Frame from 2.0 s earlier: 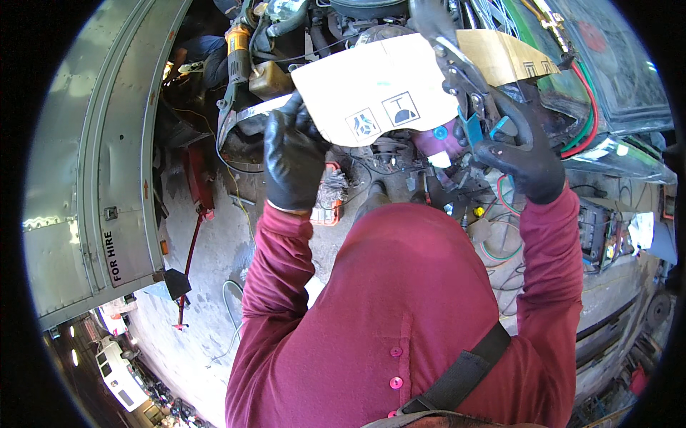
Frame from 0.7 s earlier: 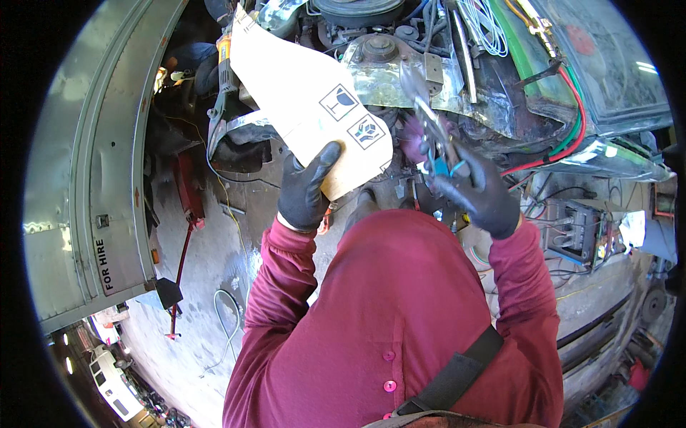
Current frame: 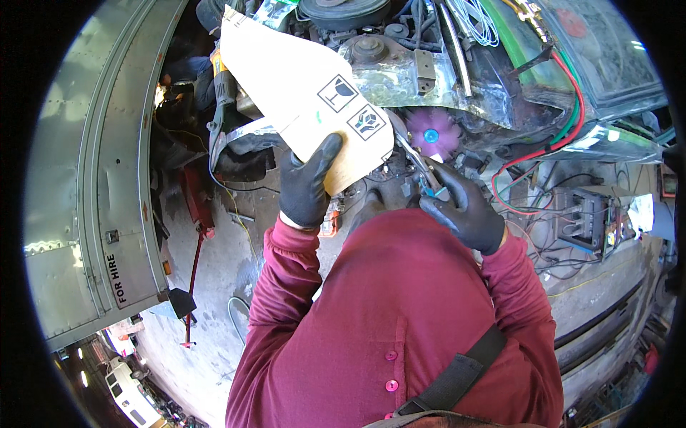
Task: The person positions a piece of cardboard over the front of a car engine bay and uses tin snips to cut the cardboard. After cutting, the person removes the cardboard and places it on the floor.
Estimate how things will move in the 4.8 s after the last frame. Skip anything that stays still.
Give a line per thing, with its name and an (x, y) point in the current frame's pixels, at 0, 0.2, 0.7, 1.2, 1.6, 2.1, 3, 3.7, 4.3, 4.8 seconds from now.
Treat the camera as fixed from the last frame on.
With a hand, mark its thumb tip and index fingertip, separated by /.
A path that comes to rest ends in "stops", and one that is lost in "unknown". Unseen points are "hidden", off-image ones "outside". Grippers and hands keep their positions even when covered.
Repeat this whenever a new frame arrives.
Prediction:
cardboard template: (303, 96) (302, 91) (299, 91) (302, 92) (301, 90) (307, 91) (295, 122) (344, 77) (414, 106) (597, 140)
tin snips with teal handles: (418, 163) (417, 156) (414, 157) (415, 156) (414, 154) (411, 153) (391, 48) (412, 47) (412, 47) (400, 55)
left hand: (339, 146)/(340, 129) (339, 141)/(338, 125) (335, 138)/(332, 123) (335, 137)/(335, 123) (338, 140)/(334, 122) (336, 138)/(333, 125) (320, 166)/(320, 153) (352, 163)/(354, 153) (424, 165)/(428, 146) (385, 78)/(389, 28)
right hand: (426, 202)/(421, 159) (426, 194)/(421, 151) (423, 193)/(417, 158) (424, 190)/(418, 167) (424, 190)/(418, 165) (422, 189)/(418, 160) (414, 71)/(394, 25) (417, 147)/(428, 93) (442, 184)/(442, 154) (572, 212)/(589, 202)

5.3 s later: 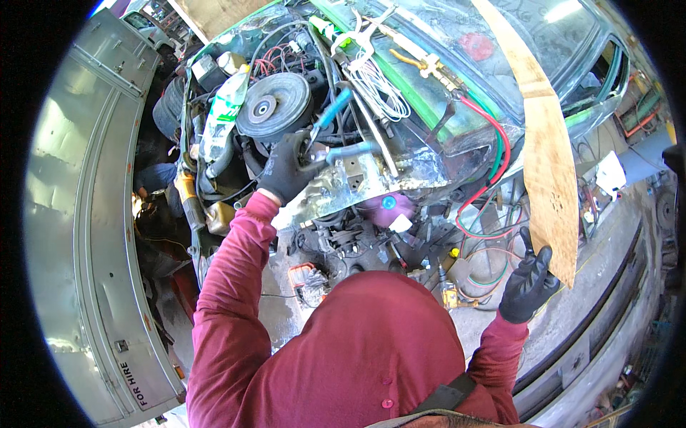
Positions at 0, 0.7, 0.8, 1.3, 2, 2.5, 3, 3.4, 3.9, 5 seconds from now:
cardboard template: (547, 144) (549, 182) (552, 179) (544, 171) (570, 200) (548, 203) (534, 197) (524, 195) (533, 200) (375, 169)
small metal plate with holes: (355, 174) (355, 174) (355, 174) (356, 162) (344, 153) hidden hidden hidden hidden hidden
shiny metal tube: (374, 131) (374, 131) (374, 131) (374, 131) (374, 131) (357, 100) (366, 113) (365, 109) (367, 106) (383, 123)
left hand: (327, 162)/(311, 134) (373, 62)/(357, 49) (376, 66)/(359, 51) (365, 178)/(346, 145) (334, 163)/(341, 141) (391, 141)/(394, 131) (398, 172)/(396, 155) (389, 155)/(392, 143) (395, 154)/(388, 140) (238, 224)/(227, 202)
right hand: (533, 257)/(545, 244) (540, 272)/(550, 257) (538, 269)/(550, 254) (549, 251)/(552, 233) (562, 277)/(570, 262) (552, 275)/(564, 257) (543, 269)/(556, 251) (538, 268)/(546, 252) (547, 264)/(552, 246) (453, 179)/(446, 163)

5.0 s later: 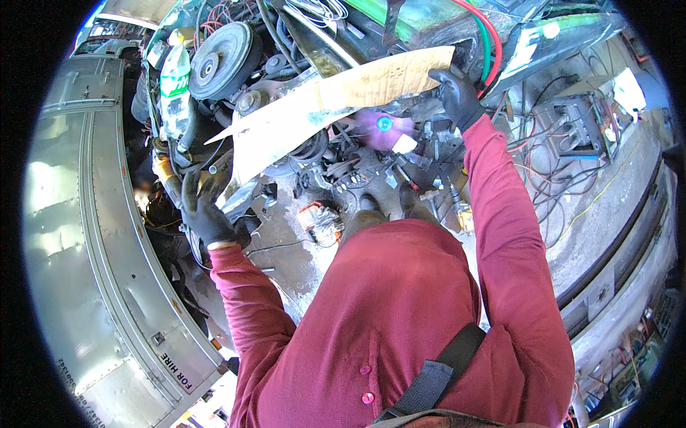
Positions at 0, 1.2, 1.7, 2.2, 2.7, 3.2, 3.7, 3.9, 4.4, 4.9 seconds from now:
cardboard template: (343, 91) (248, 113) (254, 153) (366, 121) (322, 102) (363, 100) (363, 90) (387, 85) (397, 77) (398, 76)
left hand: (207, 191)/(192, 173) (210, 198)/(210, 189) (229, 247)/(227, 233) (278, 184)/(276, 157) (264, 164)/(263, 159) (280, 150)/(277, 139) (292, 139)/(290, 131) (323, 115)/(318, 109) (346, 95)/(338, 91) (346, 96)/(339, 94)
right hand: (441, 86)/(427, 69) (417, 80)/(408, 64) (391, 96)/(383, 73) (424, 109)/(418, 83) (421, 102)/(430, 74) (414, 112)/(424, 78) (435, 118)/(457, 100) (432, 95)/(450, 78) (439, 74)/(459, 68) (436, 72)/(454, 68)

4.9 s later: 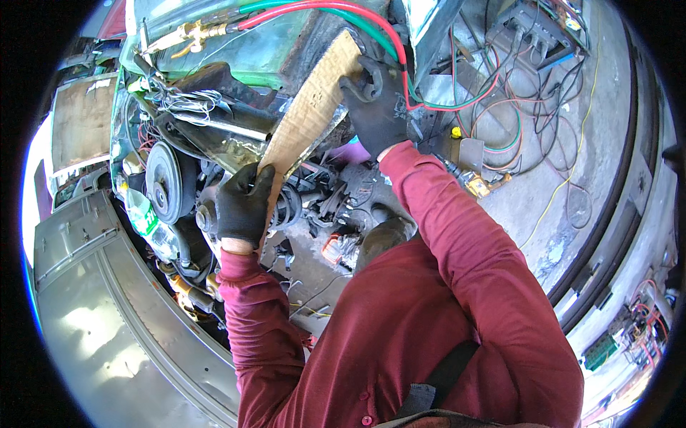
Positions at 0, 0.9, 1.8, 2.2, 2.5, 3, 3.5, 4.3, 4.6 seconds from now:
left hand: (270, 172)/(266, 171) (259, 170)/(256, 182) (259, 171)/(256, 174) (255, 164)/(252, 174) (254, 168)/(250, 185) (255, 166)/(252, 179) (258, 166)/(253, 173) (266, 169)/(257, 172) (265, 168)/(256, 169)
right hand: (342, 85)/(360, 65) (345, 83)/(366, 65) (359, 78)/(366, 67) (358, 72)/(362, 66) (357, 75)/(367, 64) (362, 79)/(367, 65) (367, 78)/(367, 64) (364, 85)/(383, 61) (358, 100)/(368, 75)

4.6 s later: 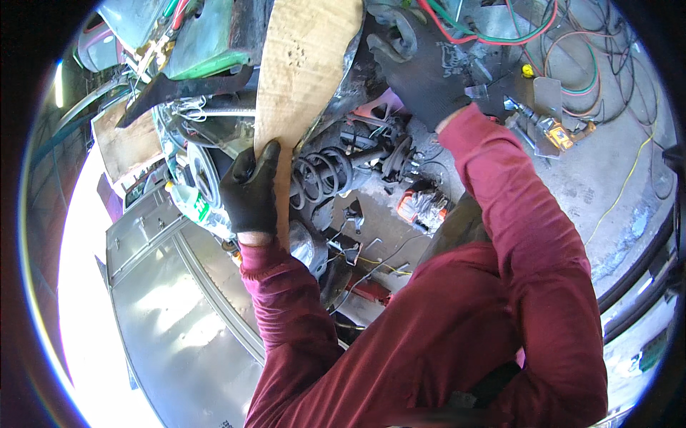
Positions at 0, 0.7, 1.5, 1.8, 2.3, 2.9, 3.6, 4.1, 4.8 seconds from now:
cardboard template: (297, 77) (284, 101) (276, 115) (272, 115) (297, 73) (293, 79) (300, 70) (298, 81) (291, 125)
left hand: (275, 147)/(270, 149) (271, 151)/(268, 150) (260, 173)/(252, 160) (257, 165)/(254, 155) (257, 164)/(255, 158) (264, 166)/(262, 159) (264, 162)/(262, 157) (267, 162)/(261, 153) (276, 237)/(272, 230)
right hand: (361, 41)/(364, 7) (288, 76)/(262, 62) (271, 81)/(264, 64) (272, 81)/(260, 60) (367, 3)/outside (289, 11)/outside outside (293, 2)/outside outside

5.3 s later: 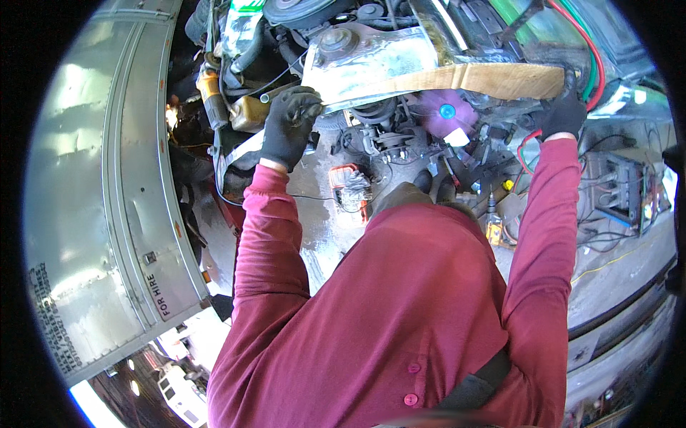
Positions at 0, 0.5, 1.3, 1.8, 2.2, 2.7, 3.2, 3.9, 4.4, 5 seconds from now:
cardboard template: (456, 78) (452, 78) (458, 74) (455, 76) (457, 74) (457, 73) (461, 76) (458, 72) (454, 71) (454, 98)
left hand: (319, 109)/(316, 102) (315, 112)/(314, 106) (332, 89)/(331, 81) (328, 102)/(327, 95) (325, 102)/(324, 95) (323, 103)/(321, 98) (325, 106)/(324, 99) (323, 101)/(322, 94) (321, 104)/(320, 97) (291, 163)/(293, 157)
right hand: (560, 73)/(566, 69) (551, 101)/(568, 68) (565, 71)/(565, 72) (561, 70)/(563, 72) (565, 68)/(563, 69) (564, 69)/(562, 69) (569, 68)/(564, 70) (560, 65)/(565, 69) (570, 70)/(564, 67) (547, 115)/(531, 108)

